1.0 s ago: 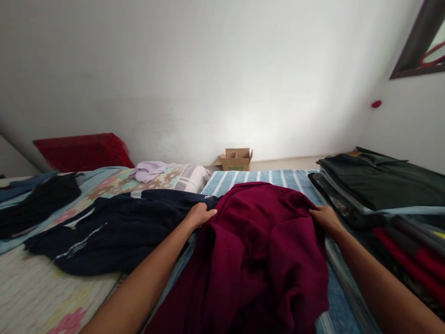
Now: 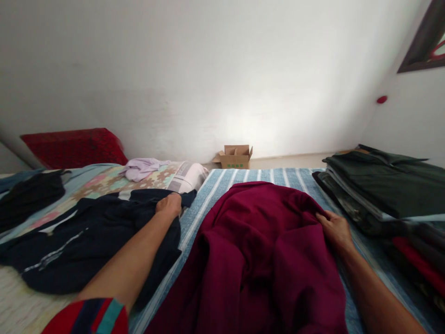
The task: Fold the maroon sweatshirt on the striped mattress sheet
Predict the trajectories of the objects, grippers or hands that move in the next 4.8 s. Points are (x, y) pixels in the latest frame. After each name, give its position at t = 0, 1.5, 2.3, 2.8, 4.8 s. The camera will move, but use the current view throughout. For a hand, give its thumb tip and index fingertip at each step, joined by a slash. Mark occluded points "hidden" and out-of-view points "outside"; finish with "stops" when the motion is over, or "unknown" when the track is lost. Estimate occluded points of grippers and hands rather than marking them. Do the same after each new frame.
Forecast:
maroon sweatshirt: (259, 258) (249, 264) (269, 251) (260, 271) (255, 295)
navy zip jacket: (94, 239) (104, 240) stops
left hand: (181, 202)/(180, 199) (192, 236)/(189, 222) (228, 135)/(228, 130) unknown
right hand: (316, 213)/(313, 213) (311, 216)/(317, 212) (318, 173)/(322, 165) (313, 248)/(312, 245) unknown

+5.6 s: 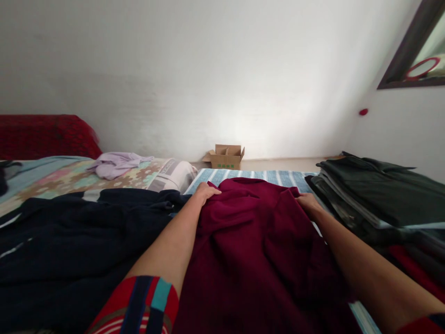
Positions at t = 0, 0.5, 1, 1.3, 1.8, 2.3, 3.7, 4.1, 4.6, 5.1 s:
maroon sweatshirt: (252, 255) (254, 250) (249, 282) (249, 308) outside outside (253, 318) (253, 302) (252, 272) (244, 284)
left hand: (221, 192)/(214, 191) (214, 176)/(210, 168) (202, 259)/(203, 238) (151, 330)/(148, 308) outside outside outside/(237, 333) outside/(227, 300) (218, 216)/(218, 211) (87, 193)/(65, 185)

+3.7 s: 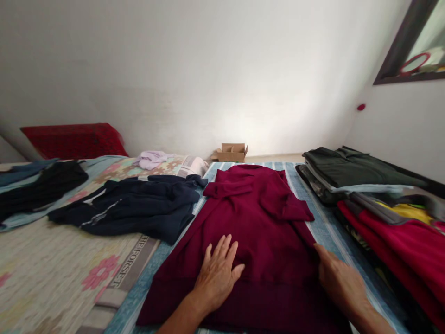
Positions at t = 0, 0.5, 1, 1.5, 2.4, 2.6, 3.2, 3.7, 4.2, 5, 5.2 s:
maroon sweatshirt: (247, 237) (246, 228) (248, 220) (242, 219) (245, 220) (245, 221) (246, 225) (243, 230) (244, 237) stops
left hand: (240, 266)/(238, 244) (231, 243)/(232, 228) (225, 189)/(225, 187) (152, 171)/(140, 167) (198, 201)/(202, 196) (195, 200)/(200, 195) (195, 202)/(198, 196) (186, 222)/(184, 214) (173, 240)/(171, 251) (167, 249)/(166, 259) (171, 251)/(165, 262)
right hand: (327, 262)/(315, 248) (306, 230)/(311, 220) (298, 208)/(296, 212) (300, 204)/(297, 209) (378, 164)/(393, 164) (346, 169)/(356, 167) (359, 169)/(360, 170) (358, 171)/(366, 172) (301, 216)/(304, 221) (319, 221)/(320, 227) (320, 225)/(320, 223)

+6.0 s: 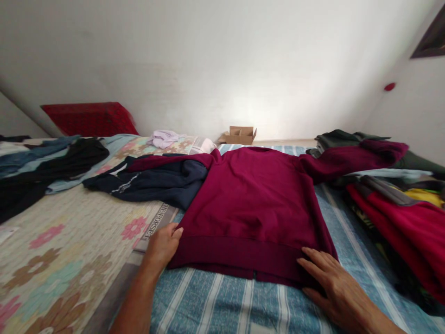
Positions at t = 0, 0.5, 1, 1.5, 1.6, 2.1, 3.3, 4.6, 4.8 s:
maroon sweatshirt: (256, 204) (257, 205) (255, 208) (257, 205) (255, 203) (252, 195) (252, 201) stops
left hand: (180, 230)/(182, 232) (220, 263)/(228, 248) (211, 267)/(224, 266) (250, 234)/(252, 231) (260, 229)/(264, 227) (294, 203)/(289, 192) (310, 214)/(307, 205) (325, 224)/(318, 209) (325, 224)/(317, 209)
right hand: (308, 285)/(296, 262) (318, 275)/(302, 267) (322, 284)/(302, 275) (315, 210)/(313, 214) (312, 199)/(313, 204) (313, 197)/(312, 200) (314, 212)/(317, 217) (326, 247)/(332, 255) (330, 249)/(330, 254)

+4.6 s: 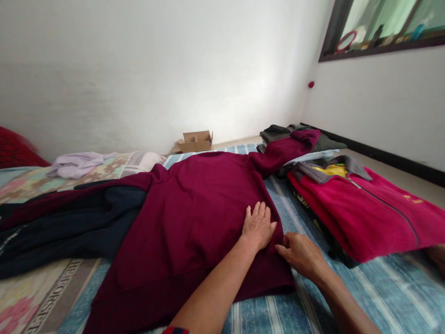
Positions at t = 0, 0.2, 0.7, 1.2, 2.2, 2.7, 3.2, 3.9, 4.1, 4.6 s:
maroon sweatshirt: (205, 221) (204, 221) (206, 220) (207, 222) (214, 227) (215, 226) (213, 225) (213, 223) (216, 223) (217, 223)
left hand: (276, 221)/(270, 207) (276, 221)/(269, 208) (276, 221)/(270, 208) (284, 231)/(274, 214) (287, 234)/(275, 218) (288, 234)/(275, 219) (286, 237)/(276, 216) (282, 237)/(274, 208) (280, 239)/(274, 213) (227, 242)/(231, 237)
right hand: (279, 246)/(285, 252) (282, 246)/(284, 251) (291, 246)/(291, 251) (292, 248)/(293, 251) (287, 250)/(295, 266) (286, 254)/(295, 266) unknown

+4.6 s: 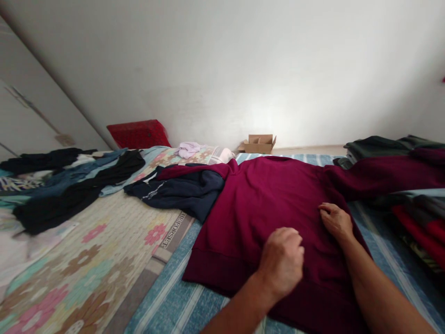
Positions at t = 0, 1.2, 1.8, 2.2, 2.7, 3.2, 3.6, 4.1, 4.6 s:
left hand: (297, 247)/(301, 244) (198, 228)/(196, 230) (275, 209)/(274, 201) (281, 212)/(273, 198) unknown
right hand: (322, 210)/(317, 208) (311, 209)/(321, 201) (318, 210)/(320, 201) (323, 209)/(323, 202) (317, 208)/(317, 210) (261, 300)/(258, 296) (257, 303)/(259, 309) (297, 263)/(307, 241) (288, 215)/(296, 204)

